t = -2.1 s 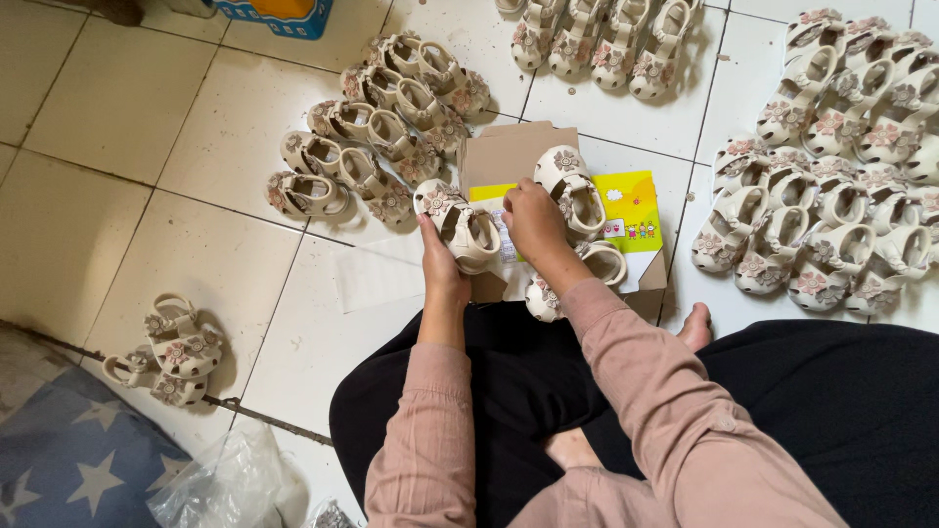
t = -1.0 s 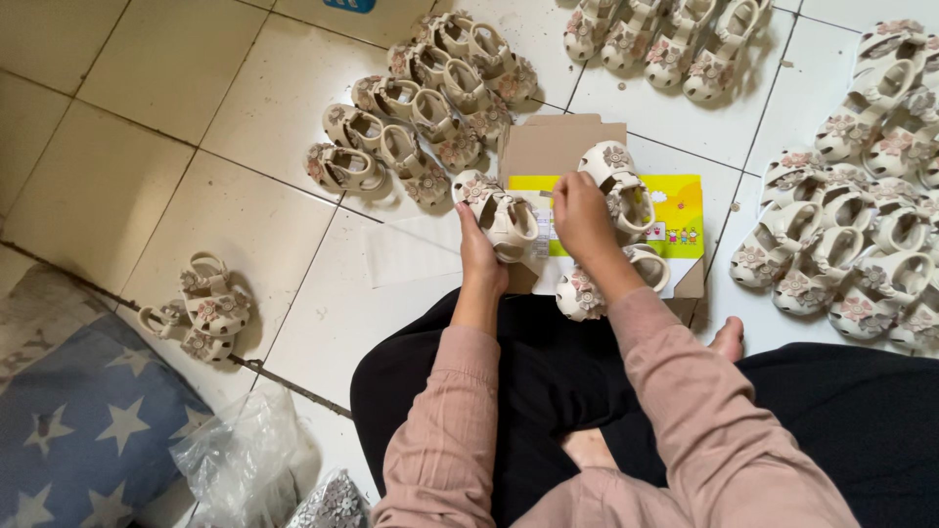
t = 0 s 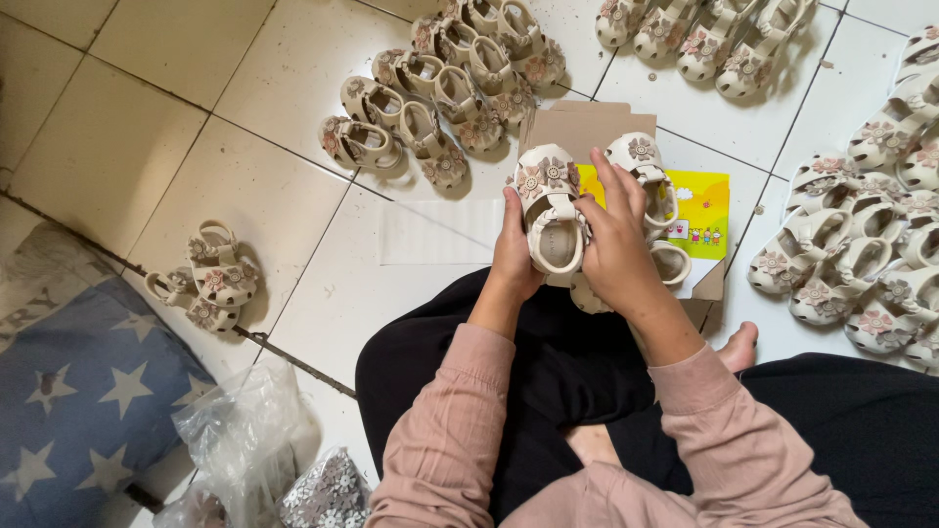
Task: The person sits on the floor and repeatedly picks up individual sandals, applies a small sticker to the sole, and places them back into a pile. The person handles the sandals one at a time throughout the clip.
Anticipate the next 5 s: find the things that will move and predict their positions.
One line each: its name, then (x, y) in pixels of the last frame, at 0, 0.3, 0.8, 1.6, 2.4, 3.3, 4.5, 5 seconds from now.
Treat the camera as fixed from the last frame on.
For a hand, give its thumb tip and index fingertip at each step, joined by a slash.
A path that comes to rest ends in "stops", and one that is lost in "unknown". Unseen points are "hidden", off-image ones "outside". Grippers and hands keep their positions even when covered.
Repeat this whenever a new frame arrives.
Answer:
cream flowered toddler sandal: (552, 210) (549, 214) (552, 224) (931, 380) outside hidden hidden hidden
cream flowered toddler sandal: (622, 279) (622, 279) (622, 279) (577, 268) (595, 265) (615, 220) (492, 188) (524, 197)
left hand: (506, 190)/(560, 181) (505, 190)/(565, 184) (504, 199)/(562, 187) (570, 328)/(565, 260) (593, 306)/(587, 246) (561, 207)/(581, 213) (457, 178)/(469, 160) (494, 181)/(507, 175)
right hand: (592, 228)/(574, 210) (596, 232)/(570, 219) (564, 262)/(551, 244) outside outside (679, 254)/(657, 237) (572, 232)/(578, 226) (571, 232)/(578, 223)

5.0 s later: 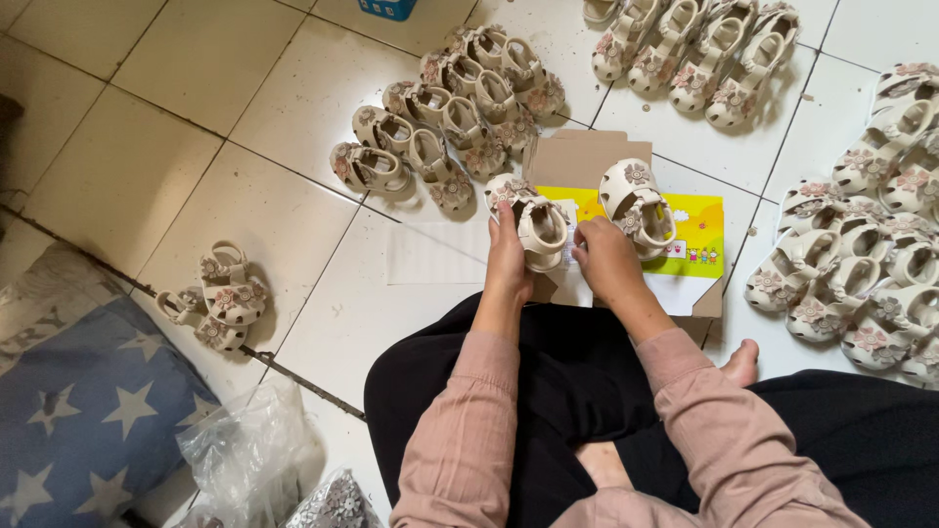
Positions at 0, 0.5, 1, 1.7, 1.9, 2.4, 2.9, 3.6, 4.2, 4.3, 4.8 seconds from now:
cream flowered toddler sandal: (527, 220) (521, 222) (518, 218) (545, 217) (562, 224) (562, 227) (559, 231) (544, 256) (687, 303) (696, 286) (577, 215)
left hand: (499, 205)/(510, 199) (494, 207)/(504, 201) (489, 205)/(499, 197) (500, 205)/(562, 199) (517, 212)/(571, 205) (520, 213)/(570, 205) (517, 218)/(567, 211) (512, 231)/(563, 233) (600, 285)/(613, 266) (595, 272)/(608, 256) (501, 225)/(528, 217)
right hand: (573, 254)/(580, 245) (573, 254)/(578, 247) (574, 253)/(576, 245) (621, 238)/(610, 226) (611, 248)/(592, 232) (603, 253)/(585, 231) (598, 258)/(578, 241) (573, 292)/(560, 279) (721, 340)/(726, 315) (732, 336)/(734, 305) (588, 249)/(596, 233)

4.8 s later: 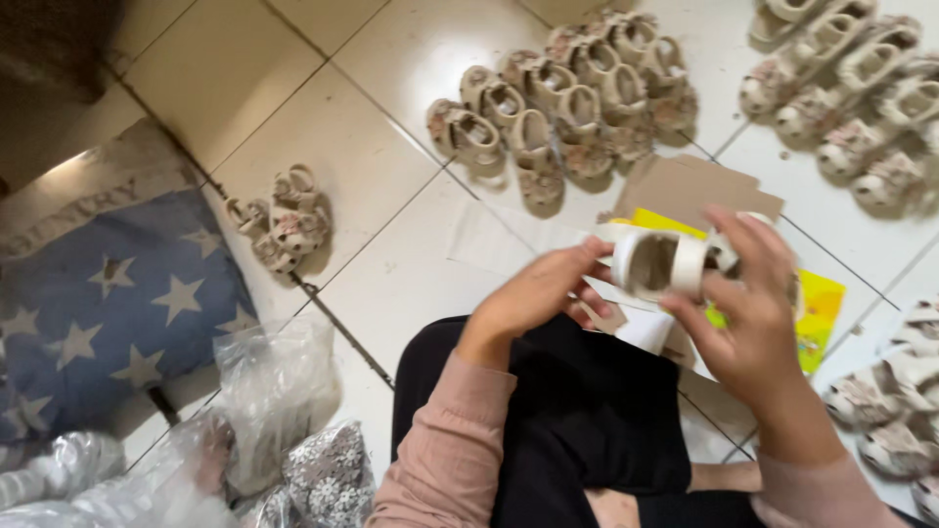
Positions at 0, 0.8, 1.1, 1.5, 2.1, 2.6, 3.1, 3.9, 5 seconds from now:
cream flowered toddler sandal: (678, 264) (494, 163) (494, 182) stops
cream flowered toddler sandal: (763, 252) (763, 252) (734, 240) (760, 272) (808, 284) (743, 290) (610, 255) stops
glossy white sticker sheet: (528, 238) (528, 238) (528, 238) (549, 242) (575, 265) (578, 277) (554, 268) stops
left hand: (590, 246)/(618, 243) (407, 195)/(422, 176) (511, 218)/(524, 215) (553, 286)/(553, 264) (635, 341)/(623, 285) (665, 311)/(648, 272) (565, 232)/(601, 228) stops
right hand: (680, 307)/(696, 293) (481, 142)/(492, 125) (693, 234)/(710, 228) (773, 315)/(769, 320) (840, 336)/(805, 298) (791, 328)/(770, 331) (643, 321)/(651, 308) (641, 319)/(653, 301) (626, 313)/(654, 308)

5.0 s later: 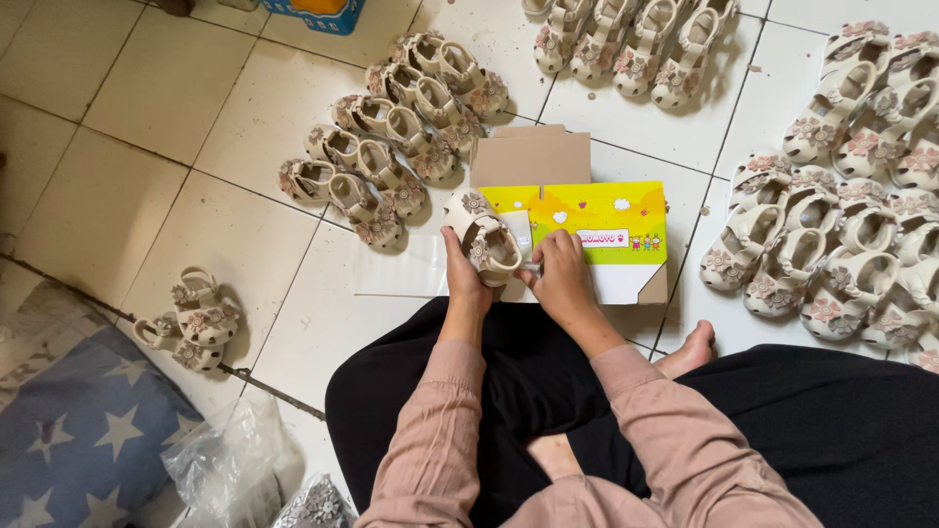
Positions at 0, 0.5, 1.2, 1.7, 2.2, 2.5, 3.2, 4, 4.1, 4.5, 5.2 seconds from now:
cream flowered toddler sandal: (483, 235) (519, 241) (531, 247) (528, 248) (528, 246) (527, 250) (520, 250) (792, 42) (813, 33) (794, 66) (794, 66)
left hand: (442, 229)/(473, 214) (478, 229)/(520, 221) (487, 233)/(539, 226) (487, 234)/(537, 228) (488, 233)/(537, 225) (486, 237)/(532, 230) (474, 237)/(521, 228) (500, 214)/(542, 213) (498, 214)/(539, 214) (497, 219)/(536, 218) (361, 218)/(385, 194)
right hand: (520, 275)/(538, 261) (561, 254)/(557, 246) (567, 266)/(547, 254) (549, 269)/(542, 254) (550, 268)/(541, 248) (559, 271)/(544, 267) (545, 274)/(526, 255) (797, 50)/(827, 21) (823, 62)/(820, 46) (821, 73)/(838, 90) (493, 178)/(473, 165)

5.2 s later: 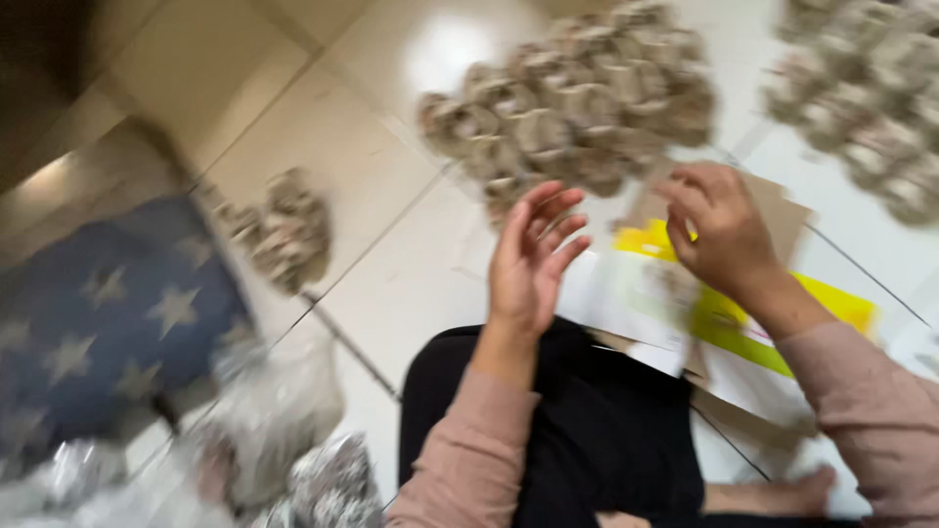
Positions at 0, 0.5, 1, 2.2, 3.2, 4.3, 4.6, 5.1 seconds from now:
cream flowered toddler sandal: (298, 217) (298, 217) (407, 212) (645, 258) (631, 270) (706, 338) (705, 338) (697, 338)
left hand: (520, 207)/(554, 189) (336, 242)/(337, 219) (323, 254)/(320, 242) (616, 219)/(636, 211) (601, 228)/(622, 224) (646, 277)/(716, 293) stops
right hand: (674, 215)/(661, 192) (348, 211)/(330, 200) (441, 192)/(433, 201) (676, 343)/(680, 330) (654, 340)/(660, 332) (730, 376)/(719, 352) (726, 377)/(720, 344) (728, 378)/(704, 346)

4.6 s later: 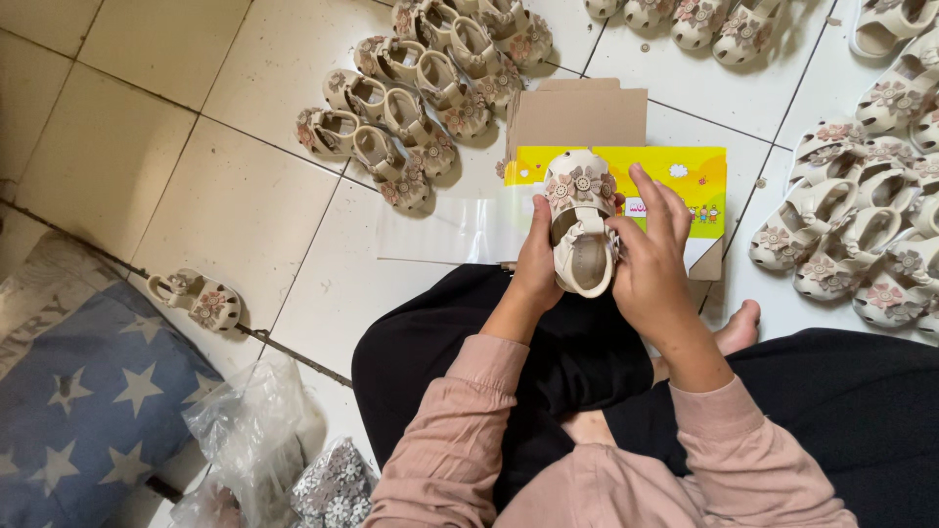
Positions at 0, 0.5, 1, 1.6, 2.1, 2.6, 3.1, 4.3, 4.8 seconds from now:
cream flowered toddler sandal: (581, 221) (577, 225) (554, 211) (587, 216) (819, 136) (849, 85) (848, 79) hidden hidden
cream flowered toddler sandal: (197, 299) (197, 299) (197, 299) (197, 299) (197, 299) (197, 299) (197, 299) (197, 285) (210, 275)
left hand: (537, 195)/(601, 190) (534, 195)/(596, 191) (509, 191)/(567, 177) (539, 209)/(581, 194) (508, 194)/(525, 185) (488, 173)/(499, 166) (452, 172)/(463, 162) (246, 257)/(199, 243) (268, 274)/(184, 272)
right hand: (624, 253)/(608, 226) (629, 254)/(599, 234) (576, 245)/(553, 228) (637, 268)/(622, 237) (827, 139)/(861, 118) (839, 57)/(891, 32) (841, 76)/(874, 47) (756, 245)/(754, 228) unknown

